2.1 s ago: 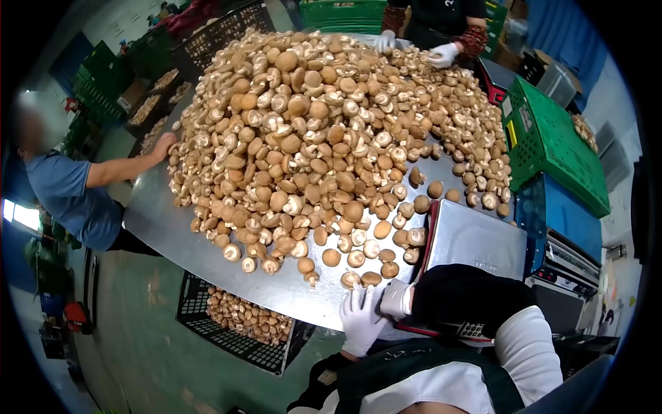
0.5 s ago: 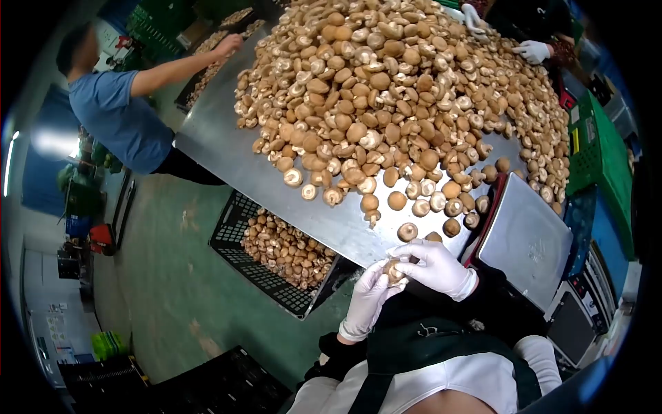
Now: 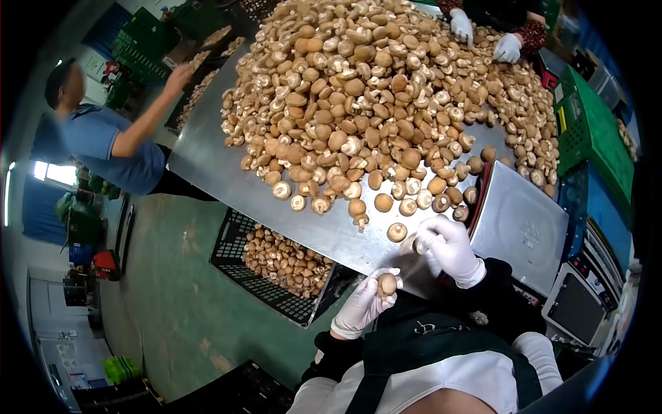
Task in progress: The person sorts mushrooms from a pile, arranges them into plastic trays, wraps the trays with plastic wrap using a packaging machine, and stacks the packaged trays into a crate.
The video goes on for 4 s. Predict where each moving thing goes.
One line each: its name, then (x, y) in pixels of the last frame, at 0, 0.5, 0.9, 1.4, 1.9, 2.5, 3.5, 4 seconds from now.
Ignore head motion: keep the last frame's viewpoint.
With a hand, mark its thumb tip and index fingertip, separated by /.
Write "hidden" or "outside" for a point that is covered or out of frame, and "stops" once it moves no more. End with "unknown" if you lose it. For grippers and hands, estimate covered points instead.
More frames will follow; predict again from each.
pale-stemmed shiitake mushroom: (387, 284) (386, 248) (394, 234) hidden hidden hidden hidden hidden
left hand: (374, 278)/(394, 270) (396, 257)/(385, 237) (404, 240)/(376, 208) (400, 222)/(358, 192) (330, 216)/(303, 206) (295, 203)/(277, 199) (271, 188)/(259, 182) (272, 187)/(260, 182)
right hand: (419, 236)/(414, 233) (391, 298)/(397, 290) (412, 261)/(408, 256) (454, 172)/(453, 170) (446, 134)/(441, 127) (430, 180)/(421, 192) (413, 159)/(408, 143) (456, 132)/(456, 124)

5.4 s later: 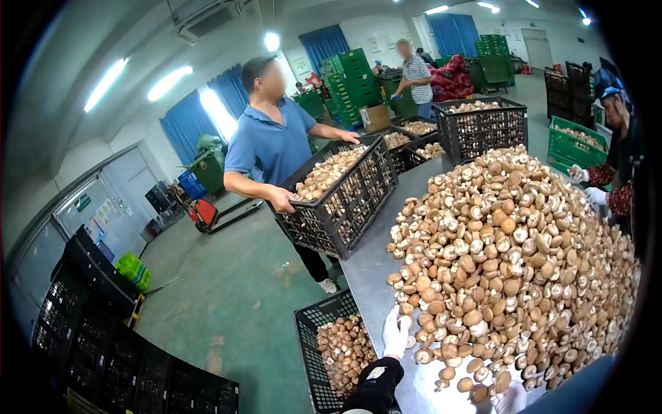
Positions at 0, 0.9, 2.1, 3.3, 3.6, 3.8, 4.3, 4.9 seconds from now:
right hand: (512, 369)/(506, 366) (436, 380)/(436, 365) (583, 338)/(586, 334) (593, 323)/(598, 307) (561, 351)/(567, 335) (537, 350)/(537, 334) (588, 330)/(590, 326) (550, 327)/(556, 313)

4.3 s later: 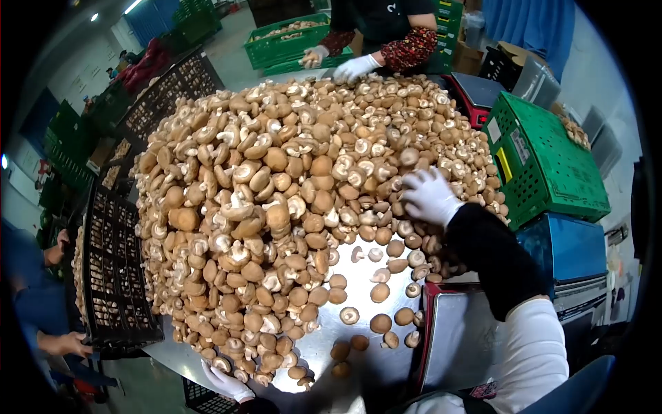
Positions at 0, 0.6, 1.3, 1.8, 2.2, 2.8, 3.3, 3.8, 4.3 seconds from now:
brown shiitake mushroom: hidden hidden hidden outside outside outside (372, 411) outside outside
left hand: (210, 367)/(203, 362) (210, 367)/(203, 361) (207, 369)/(200, 361) outside/(367, 402) outside (351, 407)/(360, 399) (367, 404)/(374, 397) outside/(371, 399) outside
right hand: (411, 205)/(410, 199) (355, 241)/(348, 223) (392, 271)/(382, 264) outside (407, 363)/(401, 352) (367, 216)/(365, 201) (393, 271)/(398, 265) (383, 412)/(379, 406) outside

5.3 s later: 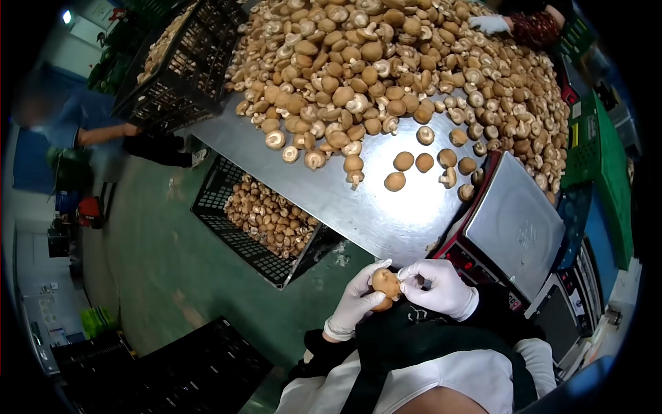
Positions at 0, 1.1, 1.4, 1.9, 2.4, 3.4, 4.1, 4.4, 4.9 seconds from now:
brown shiitake mushroom: (382, 303) hidden hidden (388, 303) (340, 283) hidden hidden hidden hidden
round tan shiitake mushroom: (386, 283) (403, 293) (402, 293) (400, 279) (418, 253) (415, 264) hidden hidden hidden
left hand: (385, 295)/(387, 263) (402, 308)/(409, 283) (398, 303)/(404, 282) (395, 283)/(405, 270) (337, 262)/(354, 256) (263, 233)/(270, 224) (338, 198)/(314, 176) (346, 188)/(318, 162) (351, 186)/(325, 167)
right hand: (405, 288)/(402, 280) (413, 293)/(410, 292) (415, 290)/(411, 293) (411, 296)/(405, 265) (417, 265)/(412, 241) (412, 269)/(404, 263) (474, 127)/(466, 116) (408, 202)/(392, 191) (485, 119)/(480, 115)

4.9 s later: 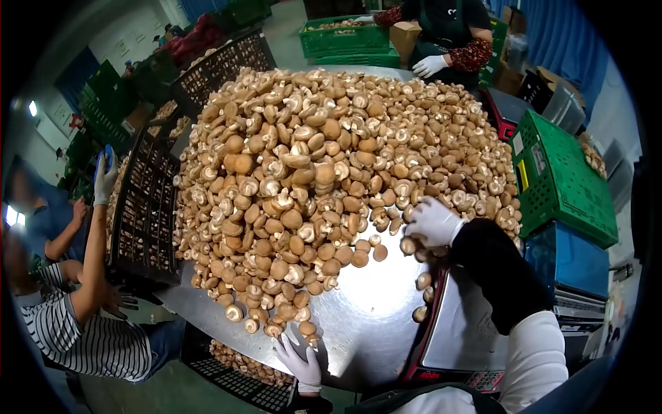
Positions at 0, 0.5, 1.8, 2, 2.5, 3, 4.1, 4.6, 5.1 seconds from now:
left hand: (311, 347)/(283, 335) (307, 348)/(281, 338) (393, 344)/(386, 325) (388, 347)/(373, 321) (254, 369)/(222, 359) (316, 292)/(289, 269) (335, 340)/(303, 324) (336, 341)/(307, 325) (329, 341)/(292, 321)
right hand: (422, 238)/(417, 235) (406, 235)/(404, 235) (397, 322)/(392, 321) (397, 315)/(394, 321) (382, 315)/(385, 312) (339, 281)/(324, 264) (407, 235)/(400, 216) (342, 299)/(332, 291) (370, 275)/(363, 264)

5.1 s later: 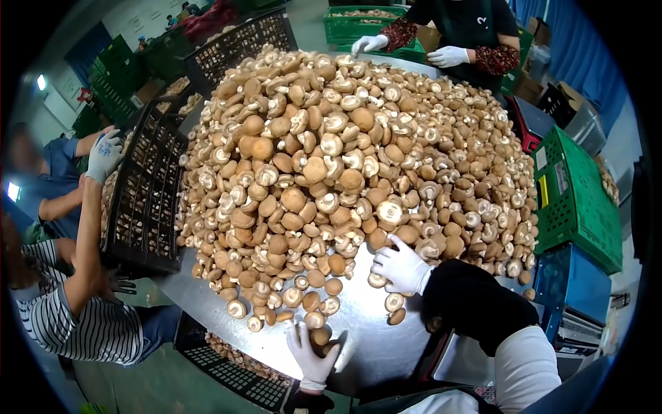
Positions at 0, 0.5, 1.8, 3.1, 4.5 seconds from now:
small white-stemmed shiitake mushroom: hidden hidden (400, 305) (482, 350) (483, 346)
left hand: (338, 346)/(301, 324) (335, 333)/(305, 316) (308, 343)/(293, 333) (472, 317)/(475, 305) (475, 363)/(491, 351)
right hand: (388, 281)/(381, 268) (448, 206)/(449, 193) (391, 294)/(382, 301) (528, 376)/(530, 363) (501, 403)/(504, 392)

